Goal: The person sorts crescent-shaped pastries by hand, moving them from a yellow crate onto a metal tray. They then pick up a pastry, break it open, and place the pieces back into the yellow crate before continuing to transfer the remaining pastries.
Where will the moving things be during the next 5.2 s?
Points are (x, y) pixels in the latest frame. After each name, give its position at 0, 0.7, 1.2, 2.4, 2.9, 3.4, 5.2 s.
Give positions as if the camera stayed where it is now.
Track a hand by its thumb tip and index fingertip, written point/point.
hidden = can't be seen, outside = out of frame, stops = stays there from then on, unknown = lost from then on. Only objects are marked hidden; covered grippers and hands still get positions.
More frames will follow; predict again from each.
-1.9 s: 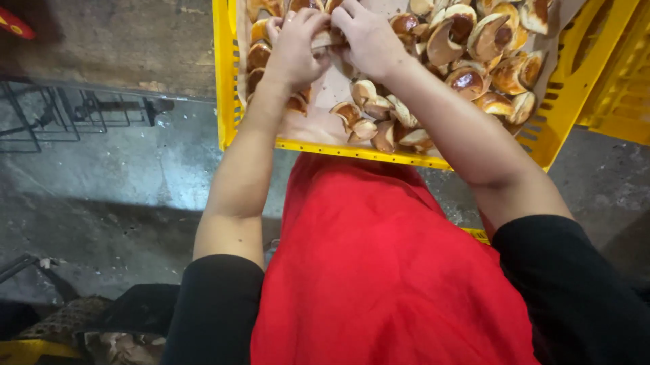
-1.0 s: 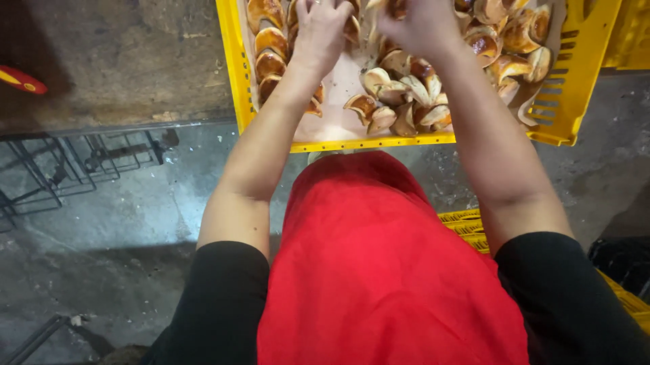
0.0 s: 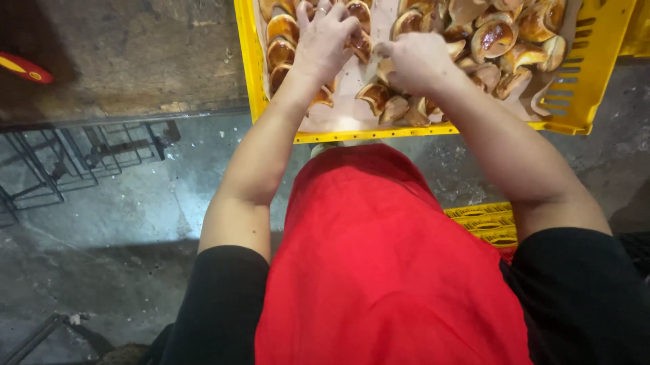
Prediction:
glazed crescent pastry: (360, 43) outside stops
glazed crescent pastry: (384, 56) (354, 35) (361, 50) (345, 20) stops
glazed crescent pastry: (373, 96) (373, 96) (373, 96) (355, 53) (342, 43) stops
left hand: (353, 45)/(357, 33) (357, 66)/(352, 23) (355, 53)/(360, 33) (359, 87)/(363, 73) (352, 80)/(356, 71) outside outside
right hand: (392, 72)/(383, 50) (366, 42)/(362, 37) (378, 70)/(388, 62) (410, 60)/(418, 37) unknown

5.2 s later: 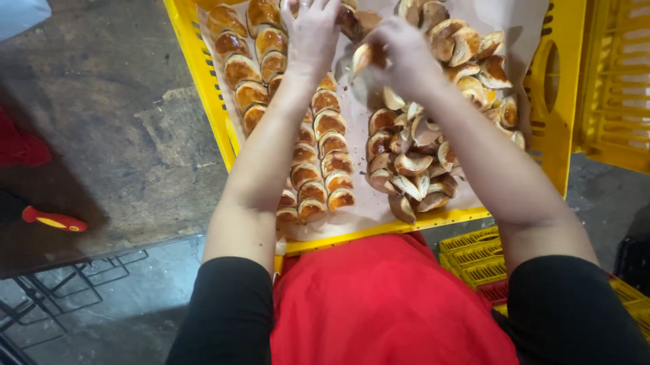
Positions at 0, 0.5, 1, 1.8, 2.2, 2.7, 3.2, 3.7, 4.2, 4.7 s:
glazed crescent pastry: (366, 58) (356, 56) (358, 41) (352, 36) (352, 36) hidden hidden hidden hidden hidden
glazed crescent pastry: hidden hidden (393, 16) (360, 61) (344, 63) (344, 63) (344, 63) (344, 63) hidden hidden
pale crescent pastry: hidden hidden hidden hidden (351, 79) (346, 91) (343, 102) stops
golden crescent pastry: hidden hidden hidden hidden hidden (370, 85) (381, 64) (347, 110) (340, 144) (335, 136)
left hand: (336, 20)/outside (350, 25)/(352, 1) (354, 45)/(352, 29) (355, 69)/(360, 48) (337, 88)/(343, 63) (345, 102)/(340, 77) (370, 143)/(359, 106) (356, 126)/(342, 108) (334, 132)/(332, 115) (339, 129)/(327, 111)
right hand: (372, 61)/(371, 41) (374, 21)/(386, 4) (394, 26)/(404, 13) unknown

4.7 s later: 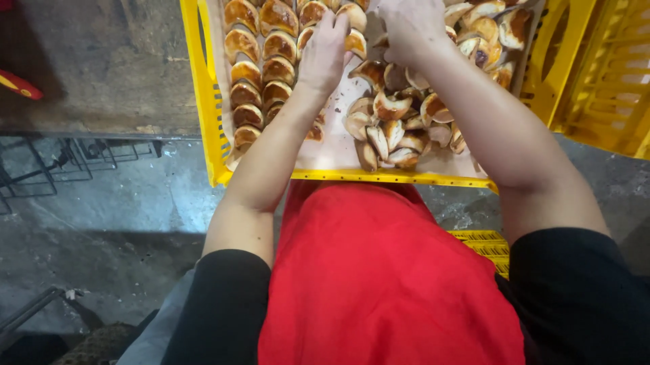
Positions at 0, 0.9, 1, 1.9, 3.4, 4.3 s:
golden crescent pastry: (354, 43) (386, 18) stops
glazed crescent pastry: hidden (392, 76) (374, 77) (384, 97) (366, 83) (366, 83)
glazed crescent pastry: hidden hidden hidden hidden (409, 103) (358, 134)
left hand: (352, 55)/(344, 28) (363, 89)/(361, 69) (360, 86)/(360, 67) (372, 103)/(391, 87) (376, 131)/(389, 114) (368, 163)/(375, 133)
right hand: (391, 48)/(389, 24) (395, 95)/(403, 68) (383, 101)/(387, 77) (398, 135)/(397, 124) (422, 122)/(426, 109) (370, 139)/(379, 136)

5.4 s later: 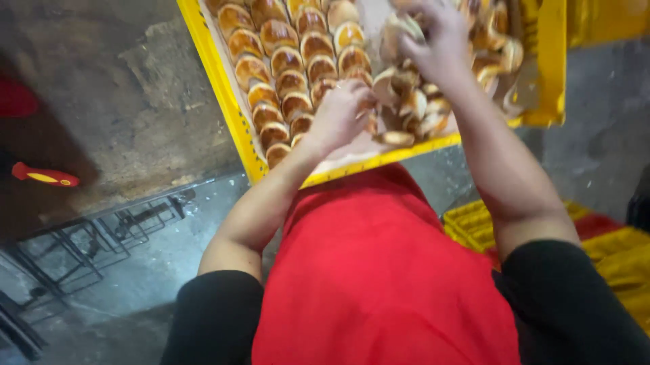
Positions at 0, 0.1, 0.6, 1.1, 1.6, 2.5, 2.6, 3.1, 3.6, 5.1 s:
dark glazed crescent pastry: (403, 30) outside outside outside hidden hidden hidden hidden hidden hidden
left hand: (365, 111)/(369, 99) (359, 71)/(361, 55) outside outside outside outside outside outside outside outside
right hand: (405, 34)/(409, 14) outside outside outside outside unknown

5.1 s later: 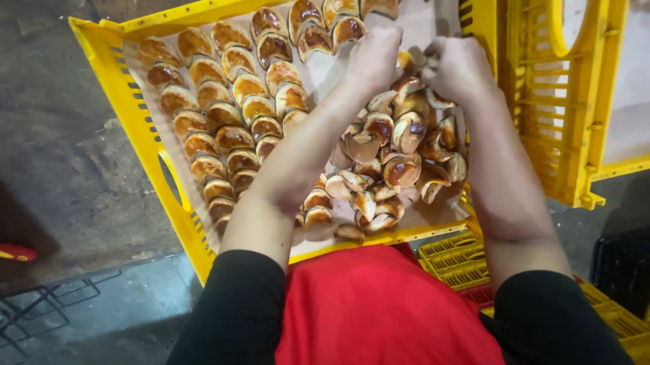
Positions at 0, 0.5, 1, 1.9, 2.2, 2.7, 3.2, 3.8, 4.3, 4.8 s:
golden crescent pastry: (403, 63) (392, 25) (390, 25) hidden hidden hidden hidden hidden hidden hidden
glazed crescent pastry: hidden hidden hidden hidden hidden hidden hidden (410, 73) (425, 45) (432, 41)
left hand: (396, 59)/(395, 42) (374, 25)/(388, 5) (379, 37)/(374, 19) (332, 85)/(338, 67) (341, 80)/(349, 58) (346, 81)/(352, 59) (354, 73)/(360, 42) (384, 71)/(392, 51) (391, 76)/(397, 55) (399, 101)/(401, 78)
right hand: (425, 65)/(430, 48) outside (413, 31)/(419, 17) (378, 71)/(380, 52) (376, 71)/(375, 54) (373, 94)/(377, 77) (397, 54)/(388, 35) (405, 80)/(409, 65) (437, 50)/(443, 30) (449, 41)/(443, 28)

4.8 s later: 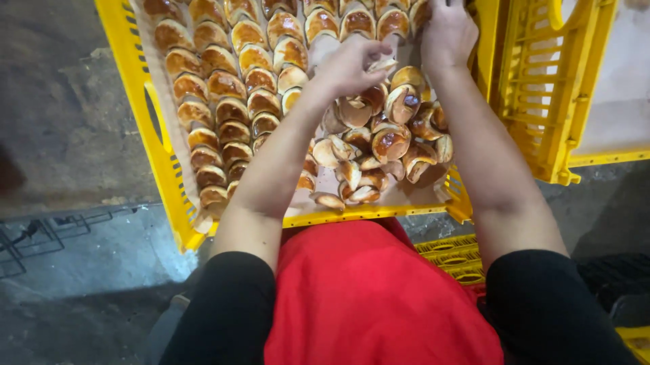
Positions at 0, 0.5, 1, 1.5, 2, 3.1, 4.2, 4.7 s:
pale-edged crescent pastry: (381, 65) (338, 43) (329, 54) hidden hidden hidden hidden hidden
golden crescent pastry: (407, 78) (400, 77) (366, 47) (351, 54) (358, 47) stops
dark glazed crescent pastry: hidden hidden hidden hidden (383, 62) (389, 46) (389, 46) hidden
left hand: (382, 72)/(387, 49) (335, 51)/(331, 39) (319, 63)/(325, 48) (333, 70)/(336, 44) (352, 55)/(356, 34) (353, 53)/(358, 31) (331, 80)/(331, 56) (330, 81)/(326, 66)
right hand: (437, 18)/(433, 3) (398, 85)/(403, 64) (373, 54)/(361, 36) (372, 46)/(368, 29) (389, 68)/(395, 51) (422, 72)/(427, 50) (390, 53)/(392, 37) unknown

